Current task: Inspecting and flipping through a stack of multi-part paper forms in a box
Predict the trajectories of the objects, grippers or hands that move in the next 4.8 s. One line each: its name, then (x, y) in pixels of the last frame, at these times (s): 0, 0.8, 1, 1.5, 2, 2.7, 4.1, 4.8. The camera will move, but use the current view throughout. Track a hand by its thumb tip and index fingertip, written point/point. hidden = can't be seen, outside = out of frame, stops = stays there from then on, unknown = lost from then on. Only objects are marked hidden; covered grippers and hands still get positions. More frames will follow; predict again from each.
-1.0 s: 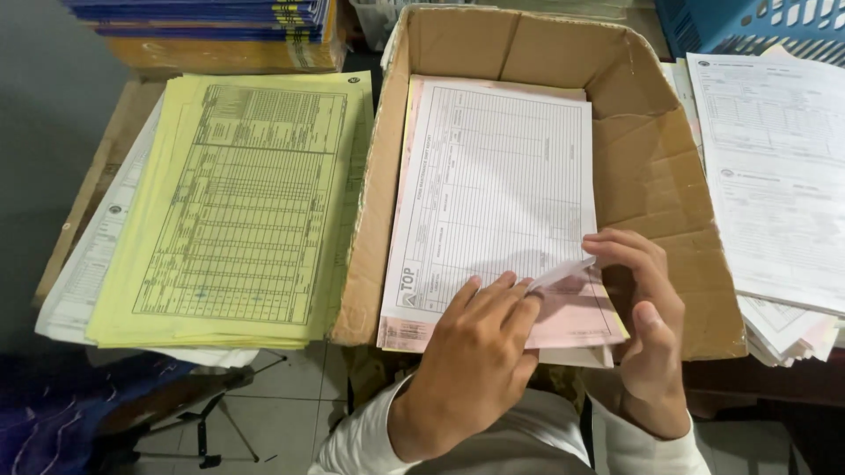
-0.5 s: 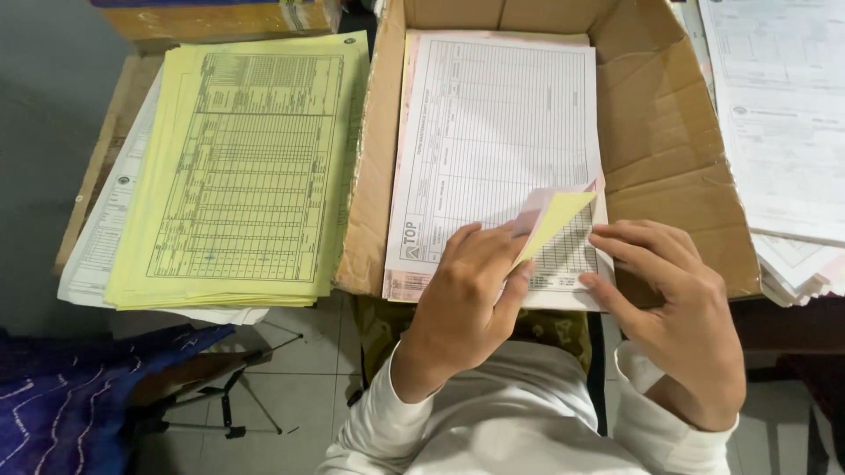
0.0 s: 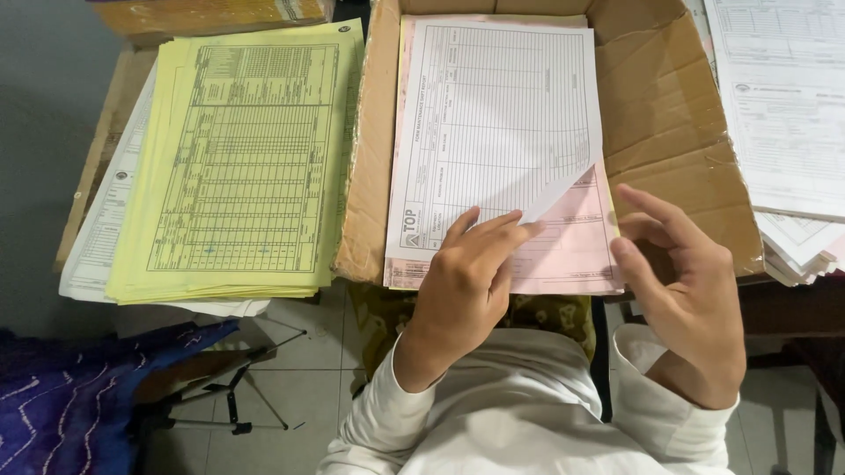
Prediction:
stack of white, pink and yellow multi-part forms: (499, 139) (496, 144) (500, 150) (509, 146) (501, 146) (502, 149) (497, 157) (495, 154)
left hand: (502, 254)/(538, 227) (514, 247)/(538, 214) (521, 262)/(554, 226) (549, 338)/(550, 330) outside (182, 96)/(216, 98) (561, 291)/(557, 270) (550, 283)/(549, 283)
right hand: (619, 243)/(626, 186) (598, 243)/(608, 247) (599, 258)/(599, 232) (599, 274)/(618, 203) (598, 280)/(600, 224) (594, 278)/(598, 218) (585, 287)/(617, 221) (595, 294)/(614, 250)

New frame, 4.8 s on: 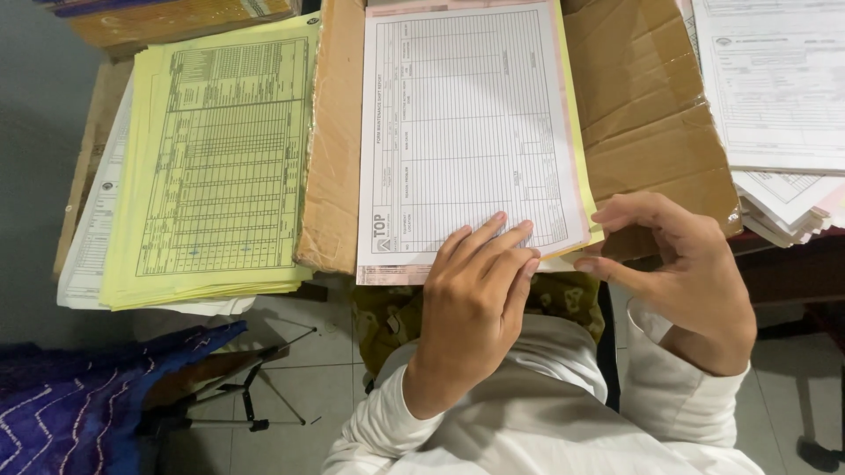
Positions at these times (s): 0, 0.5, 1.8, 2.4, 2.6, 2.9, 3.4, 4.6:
left hand: (531, 262)/(531, 262) (520, 254)/(524, 246) (511, 277)/(534, 247) (513, 257)/(517, 243) (508, 256)/(520, 241) (504, 265)/(528, 244) (501, 272)/(530, 249) (510, 247)/(504, 246)
right hand: (584, 271)/(600, 224) (595, 253)/(593, 240) (592, 239)/(580, 232) (590, 269)/(594, 217) (590, 279)/(568, 235) (582, 265)/(567, 232) (581, 240)/(590, 196) (561, 241)/(582, 182)

